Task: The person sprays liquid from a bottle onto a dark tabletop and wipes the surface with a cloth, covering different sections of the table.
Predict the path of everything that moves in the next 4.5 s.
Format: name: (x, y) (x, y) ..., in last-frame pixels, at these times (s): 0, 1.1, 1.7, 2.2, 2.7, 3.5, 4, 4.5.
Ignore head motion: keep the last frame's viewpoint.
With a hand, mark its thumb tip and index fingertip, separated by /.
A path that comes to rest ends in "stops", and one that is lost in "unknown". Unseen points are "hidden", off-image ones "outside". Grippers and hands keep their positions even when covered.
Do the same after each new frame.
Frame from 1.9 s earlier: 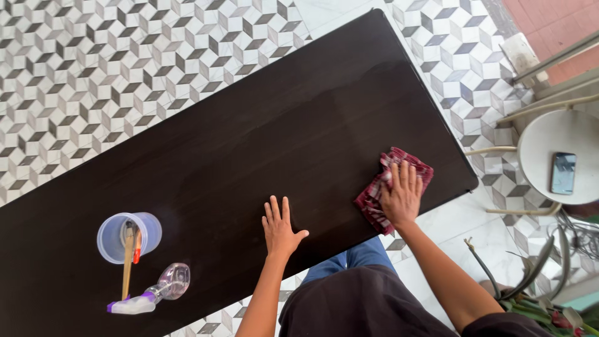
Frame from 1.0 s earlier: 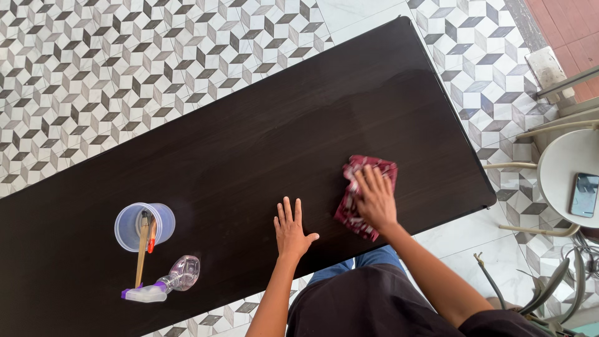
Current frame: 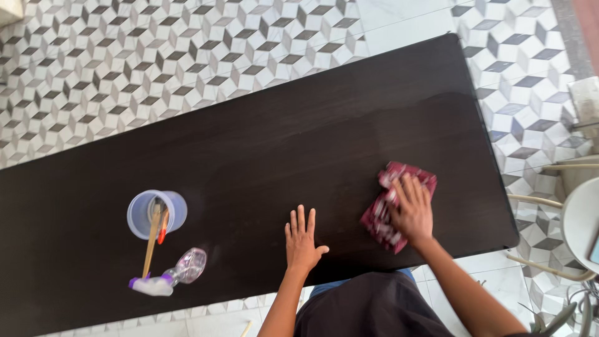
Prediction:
red plaid cloth: (399, 205) (352, 170) (350, 166) (382, 177) (392, 228) (435, 233) (382, 251) (376, 230)
left hand: (327, 249)/(311, 209) (327, 247)/(310, 206) (326, 247)/(310, 207) (326, 249)/(310, 208) (325, 251)/(310, 211) (320, 254)/(301, 218) (308, 261)/(288, 225) (307, 261)/(287, 226)
right hand: (386, 204)/(393, 180) (342, 170)/(339, 147) (340, 167)/(340, 143) (369, 174)/(374, 151) (383, 227)/(385, 203) (421, 231)/(433, 210) (373, 262)/(373, 236) (364, 233)/(366, 207)

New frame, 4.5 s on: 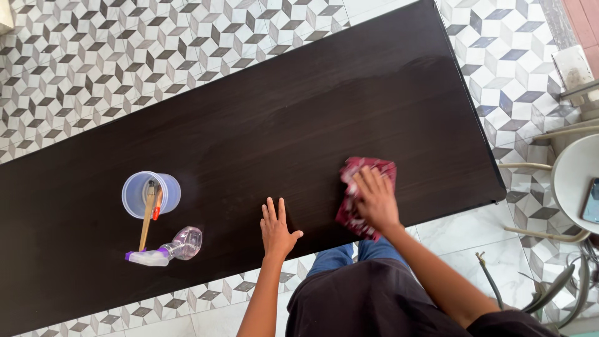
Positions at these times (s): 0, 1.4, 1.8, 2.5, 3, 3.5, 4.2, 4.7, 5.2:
red plaid cloth: (366, 196) (341, 188) (361, 164) (352, 122) (339, 156) (316, 156) (320, 178) (351, 170) (371, 214)
right hand: (355, 200)/(356, 175) (332, 191)/(329, 168) (351, 162)/(352, 140) (341, 120)/(342, 99) (330, 158)/(325, 137) (308, 161)/(300, 140) (312, 183)/(305, 161) (339, 168)/(339, 146) (364, 223)/(358, 197)

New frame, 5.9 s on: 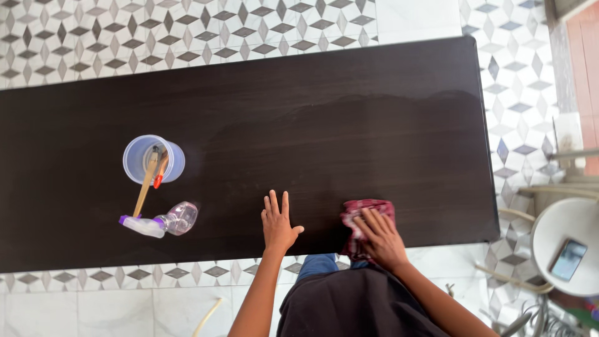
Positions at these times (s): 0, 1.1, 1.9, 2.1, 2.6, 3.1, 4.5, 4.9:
red plaid cloth: (366, 227) (362, 206) (342, 222) (313, 230) (309, 205) (286, 179) (295, 144) (334, 181)
left hand: (302, 228)/(284, 192) (368, 227)/(357, 202) (372, 224)/(339, 201) (335, 222)/(306, 210) (331, 194)/(304, 179) (300, 166)/(279, 155) (311, 133)/(291, 117) (353, 178)/(338, 156)
right hand: (361, 240)/(357, 216) (368, 215)/(355, 192) (388, 200)/(384, 175) (389, 201)/(384, 175) (388, 200)/(384, 175) (388, 199)/(384, 173) (376, 203)/(379, 165) (378, 203)/(381, 166)

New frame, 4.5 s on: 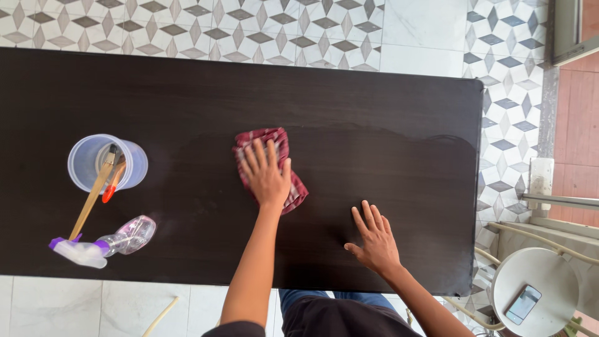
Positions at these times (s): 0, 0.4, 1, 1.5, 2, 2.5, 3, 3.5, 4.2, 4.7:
red plaid cloth: (270, 170) (305, 218) (313, 222) (270, 226) (276, 269) (291, 249) (224, 242) (220, 264) (216, 254) (227, 210)
left hand: (288, 160)/(269, 140) (325, 217)/(314, 192) (332, 220)/(319, 196) (288, 217)/(269, 199) (296, 265)/(277, 246) (310, 245)/(292, 224) (241, 232)/(218, 218) (241, 266)/(226, 244) (235, 257)/(222, 233) (248, 210)/(233, 184)
right hand: (345, 246)/(353, 206) (347, 246)/(356, 208) (348, 248)/(358, 209) (349, 247)/(359, 209) (349, 247)/(358, 209) (324, 252)/(325, 217) (311, 249)/(317, 212) (307, 252)/(314, 216) (301, 253)/(315, 217) (304, 254)/(318, 219)

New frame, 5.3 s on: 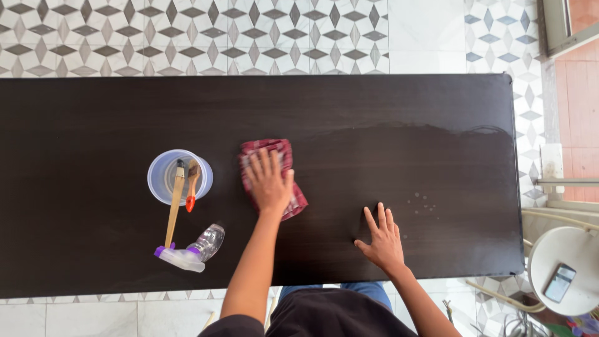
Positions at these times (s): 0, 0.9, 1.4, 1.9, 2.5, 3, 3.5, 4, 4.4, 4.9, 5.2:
red plaid cloth: (271, 178) (305, 201) (267, 186) (269, 236) (283, 243) (281, 222) (263, 259) (283, 266) (259, 262) (319, 262) (324, 264)
left hand: (291, 171)/(272, 151) (324, 203)/(314, 178) (288, 179)/(269, 158) (288, 234)/(272, 212) (302, 242)/(290, 217) (301, 214)/(284, 192) (282, 254)/(260, 237) (303, 261)/(283, 243) (276, 249)/(248, 240) (334, 263)/(313, 241) (294, 272)/(276, 244)
right hand: (356, 242)/(367, 207) (356, 243)/(367, 208) (358, 244)/(368, 210) (357, 244)/(367, 209) (358, 245)/(368, 210) (360, 248)/(370, 214) (358, 243)/(367, 210) (356, 244)/(365, 211) (357, 243)/(365, 210) (357, 243)/(365, 210) (344, 261)/(350, 229)

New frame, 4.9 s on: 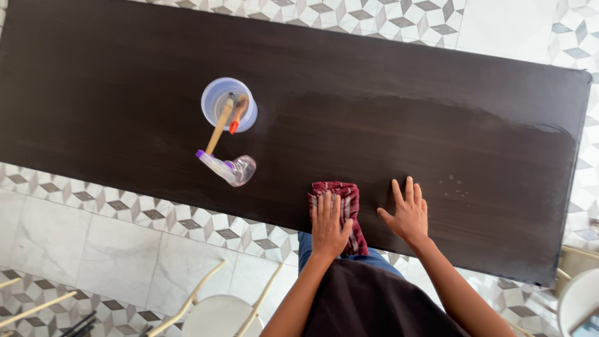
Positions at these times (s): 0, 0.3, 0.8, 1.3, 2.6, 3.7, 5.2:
red plaid cloth: (336, 216) (341, 219) (348, 215) (353, 201) (383, 211) (380, 198) (352, 185)
left hand: (351, 221)/(335, 195) (311, 222)/(300, 190) (309, 222)/(304, 181) (306, 225)/(302, 183) (302, 223)/(299, 181) stops
right hand: (379, 211)/(395, 181) (361, 221)/(374, 192) (334, 228)/(346, 199) (331, 200)/(354, 174) (373, 211)/(385, 191) (372, 200)/(385, 178) (344, 185)/(355, 164)

